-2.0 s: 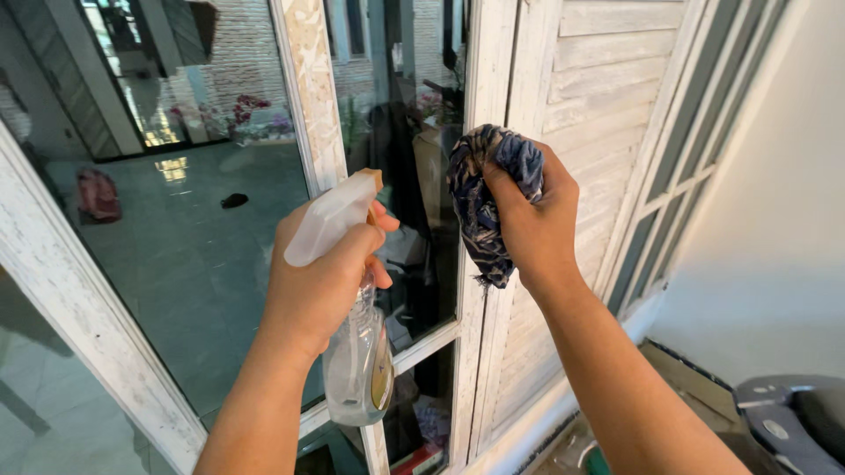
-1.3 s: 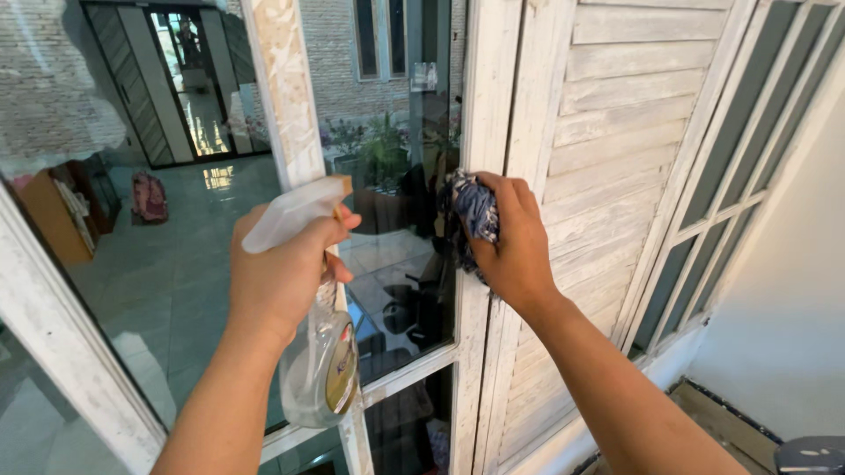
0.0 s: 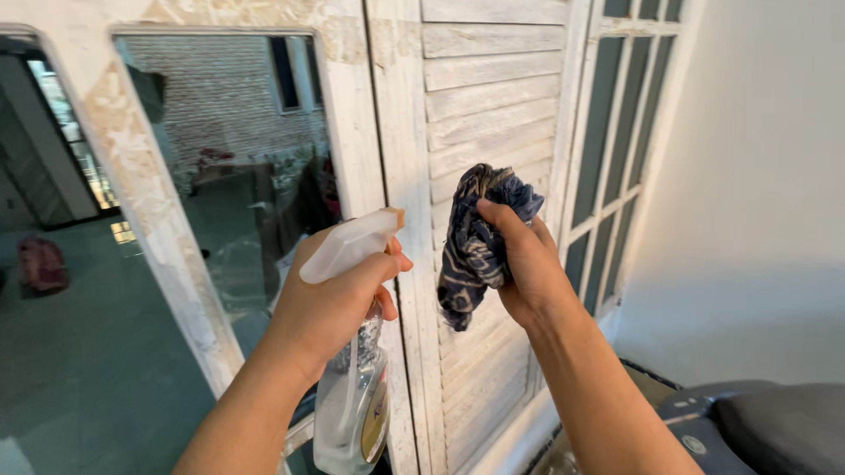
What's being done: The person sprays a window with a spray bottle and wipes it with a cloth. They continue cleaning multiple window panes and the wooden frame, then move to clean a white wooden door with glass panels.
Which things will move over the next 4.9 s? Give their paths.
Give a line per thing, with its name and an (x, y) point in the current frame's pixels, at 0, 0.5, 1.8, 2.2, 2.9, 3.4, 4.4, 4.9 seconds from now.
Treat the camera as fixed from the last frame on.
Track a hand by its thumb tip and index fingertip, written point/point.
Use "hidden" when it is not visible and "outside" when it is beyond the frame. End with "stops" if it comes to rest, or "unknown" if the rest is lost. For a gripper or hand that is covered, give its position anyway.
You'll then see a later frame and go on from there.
clear plastic spray bottle: (354, 346) (483, 369) (551, 364) (549, 373) (539, 385) (530, 387) (509, 387) (501, 385)
dark blue patterned cloth: (478, 240) (626, 308) (607, 302) (613, 314) (602, 328) (594, 328) (568, 327) (558, 324)
left hand: (398, 257)/(404, 225) (533, 299)/(538, 284) (602, 305)/(600, 310) (598, 313)/(600, 309) (589, 324)/(579, 341) (580, 324)/(573, 338) (562, 323)/(551, 338) (551, 322)/(550, 320)
right hand: (486, 207)/(479, 205) (655, 266)/(606, 272) (625, 257)/(582, 270) (626, 270)/(591, 283) (612, 287)/(580, 300) (600, 285)/(570, 300) (574, 285)/(542, 298) (563, 280)/(533, 294)

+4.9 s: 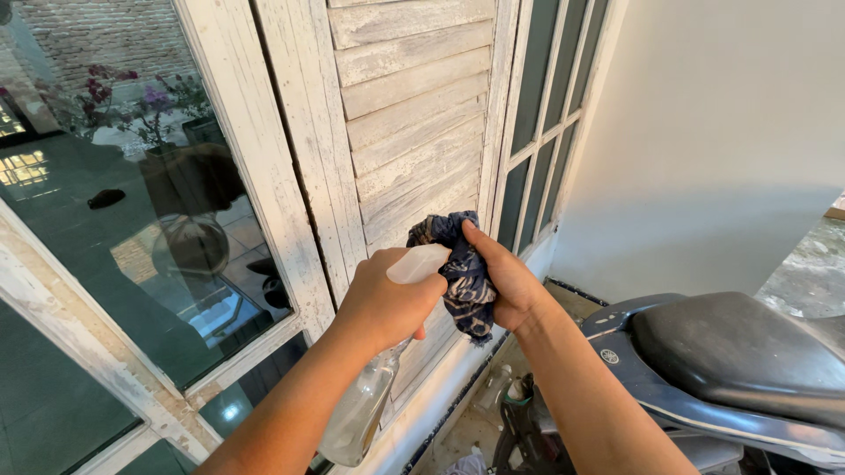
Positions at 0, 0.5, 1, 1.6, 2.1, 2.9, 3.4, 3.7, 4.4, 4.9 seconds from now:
clear plastic spray bottle: (380, 356) (360, 347) (333, 312) (298, 312) (302, 287) (347, 250) (346, 256) (342, 257) (324, 266) (299, 270)
dark blue patterned cloth: (461, 273) (444, 266) (435, 226) (409, 221) (403, 209) (438, 179) (431, 185) (423, 192) (404, 199) (386, 200)
left hand: (439, 280)/(444, 273) (419, 268)/(418, 275) (393, 223)/(393, 233) (350, 222)/(355, 223) (347, 202)/(345, 211) (375, 176)/(373, 185) (375, 182)/(373, 189) (370, 182)/(366, 197) (347, 180)/(347, 192) (324, 182)/(325, 189)
right hand: (466, 223)/(435, 239) (446, 217)/(419, 234) (442, 170)/(413, 195) (430, 163)/(390, 186) (413, 167)/(395, 168) (437, 142)/(429, 136) (429, 150)/(421, 146) (421, 158)/(410, 155) (400, 163)/(389, 160) (378, 164)/(369, 162)

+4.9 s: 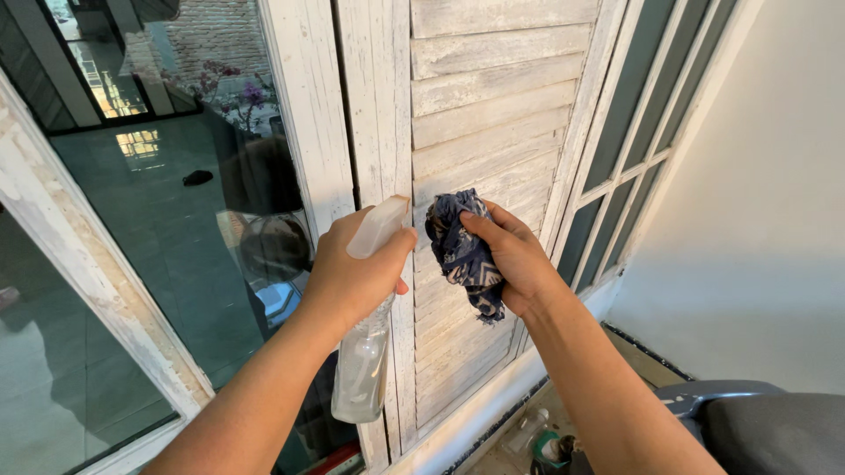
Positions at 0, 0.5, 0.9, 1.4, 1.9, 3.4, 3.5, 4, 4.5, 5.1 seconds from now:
clear plastic spray bottle: (368, 314) (341, 239) (345, 244) (389, 333) (317, 371) outside outside outside outside outside
dark blue patterned cloth: (465, 251) (463, 172) (478, 180) (493, 250) (407, 289) (309, 392) (316, 383) (252, 414) (304, 393) (256, 399)
left hand: (411, 230)/(408, 234) (395, 127)/(400, 115) (400, 140)/(407, 129) (437, 249)/(439, 229) (351, 295)/(354, 288) outside/(190, 467) outside/(194, 468) (195, 469)/(197, 462) (192, 471)/(194, 465) (209, 459)/(210, 451)
right hand: (464, 214)/(454, 208) (471, 121)/(458, 113) (482, 131)/(469, 123) (501, 215)/(491, 199) (397, 270)/(415, 239) (309, 400)/(316, 364) (315, 395)/(325, 360) (240, 439)/(242, 404) (292, 407)/(310, 367) (240, 438)/(240, 402)

